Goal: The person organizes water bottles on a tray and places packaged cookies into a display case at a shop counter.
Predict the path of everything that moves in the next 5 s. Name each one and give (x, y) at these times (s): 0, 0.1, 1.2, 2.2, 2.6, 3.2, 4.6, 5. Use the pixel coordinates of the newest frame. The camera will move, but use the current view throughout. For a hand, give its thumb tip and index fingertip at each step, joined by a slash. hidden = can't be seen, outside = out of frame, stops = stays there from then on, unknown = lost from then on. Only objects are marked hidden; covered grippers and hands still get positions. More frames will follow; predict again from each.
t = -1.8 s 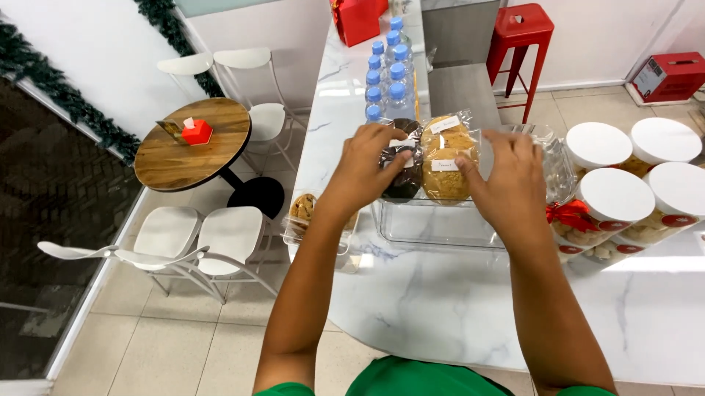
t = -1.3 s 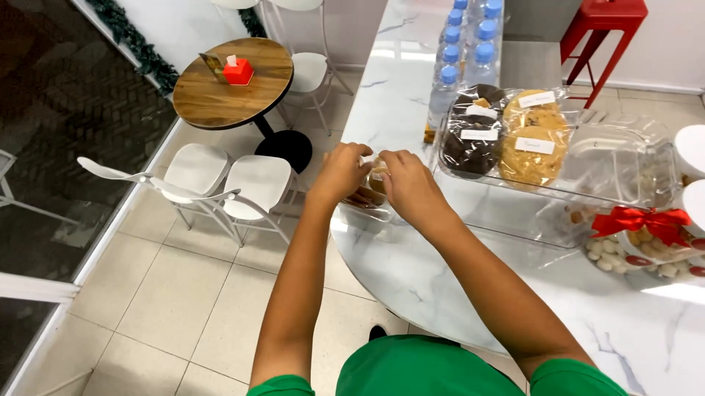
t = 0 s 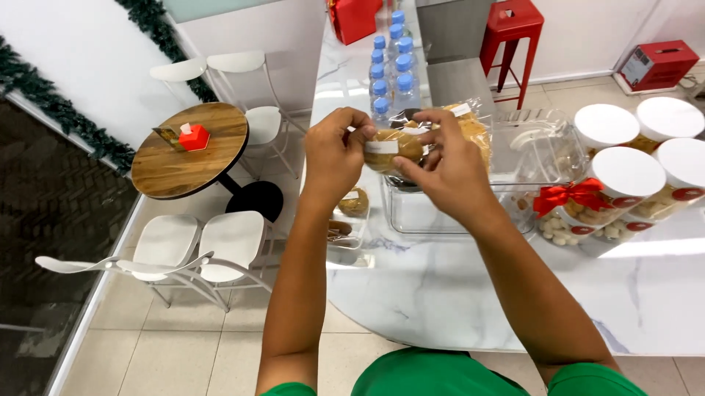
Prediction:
wrapped peanut cookie with white label: (392, 151) (444, 132) (503, 121) stops
wrapped peanut cookie with white label: (352, 201) (352, 201) (352, 201) (352, 201) (336, 203) (338, 204) (512, 133) (514, 139)
left hand: (370, 126)/(367, 125) (418, 108)/(416, 108) (484, 102)/(483, 99) (327, 166)/(325, 155) (328, 199)/(329, 182) (328, 197)/(330, 193) (497, 108)/(492, 112) (498, 137)/(498, 114)
right hand: (397, 164)/(420, 120) (444, 148)/(475, 98) (505, 123)/(530, 102) (337, 180)/(339, 167) (338, 202)/(349, 191) (356, 199)/(353, 189) (515, 149)/(540, 102) (519, 147)/(535, 113)

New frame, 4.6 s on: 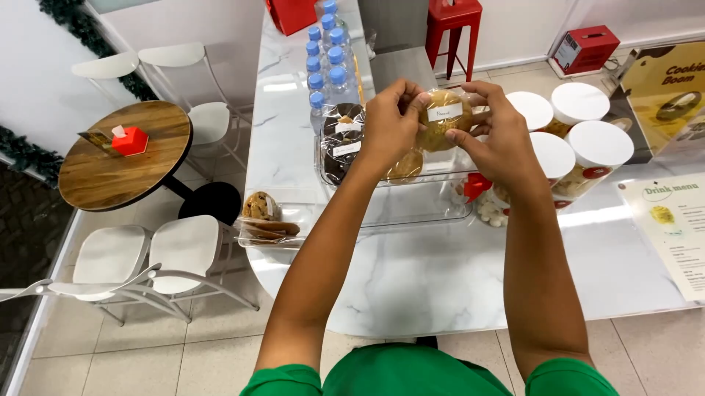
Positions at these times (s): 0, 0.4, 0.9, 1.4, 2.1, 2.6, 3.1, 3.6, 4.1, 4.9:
wrapped peanut cookie with white label: (444, 119) (448, 125) (434, 136) stops
wrapped brown cookie: (272, 228) (272, 228) (272, 228) (272, 228) (272, 228) (272, 228) (269, 216) (279, 214) (275, 220) (273, 222)
left hand: (428, 95)/(425, 99) (433, 124)/(432, 100) (389, 115)/(381, 95) (251, 186)/(244, 184) (257, 210)/(252, 209) (245, 209)/(247, 206) (253, 209)/(246, 201) (271, 205)/(264, 204) (263, 206)/(260, 203) (248, 210)/(245, 207)
right hand: (447, 135)/(466, 87) (453, 133)/(465, 98) (430, 120)/(445, 87) (247, 197)/(238, 183) (278, 212)/(275, 196) (265, 219)/(263, 197) (279, 219)/(273, 209) (283, 218)/(280, 202) (276, 210)/(282, 198) (267, 203)/(270, 191)

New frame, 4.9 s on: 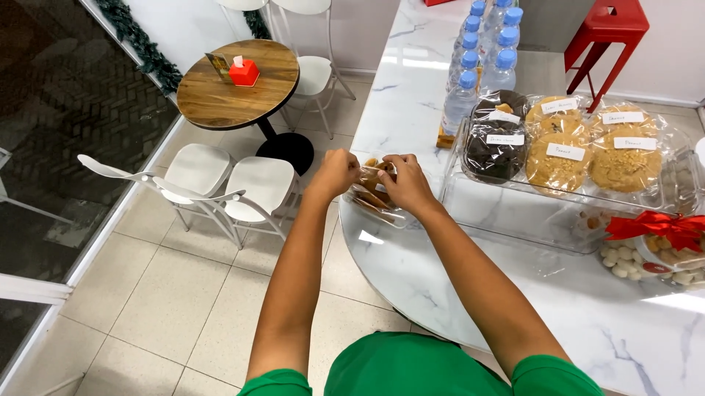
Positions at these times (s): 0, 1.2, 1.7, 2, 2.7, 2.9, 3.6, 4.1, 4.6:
wrapped chocolate chip cookie: (371, 174) (393, 205) (496, 208) (479, 194) (467, 191) (465, 191) stops
wrapped chocolate chip cookie: hidden hidden (374, 172) (374, 172) (374, 172) (374, 172) (364, 169) (361, 162) (387, 197)
left hand: (359, 172)/(357, 168) (385, 186)/(388, 185) (476, 227)/(471, 195) (479, 211)/(474, 186) (470, 207)/(459, 182) (468, 219)/(463, 190) (348, 170)/(338, 161) (353, 156)/(350, 154) (370, 175)/(374, 173)
right hand: (381, 172)/(385, 160) (407, 212)/(414, 199) (505, 210)/(514, 204) (483, 192)/(483, 191) (477, 186)/(486, 175) (481, 191)/(491, 183) (384, 194)/(384, 176) (385, 184)/(388, 169) (392, 199)/(395, 184)

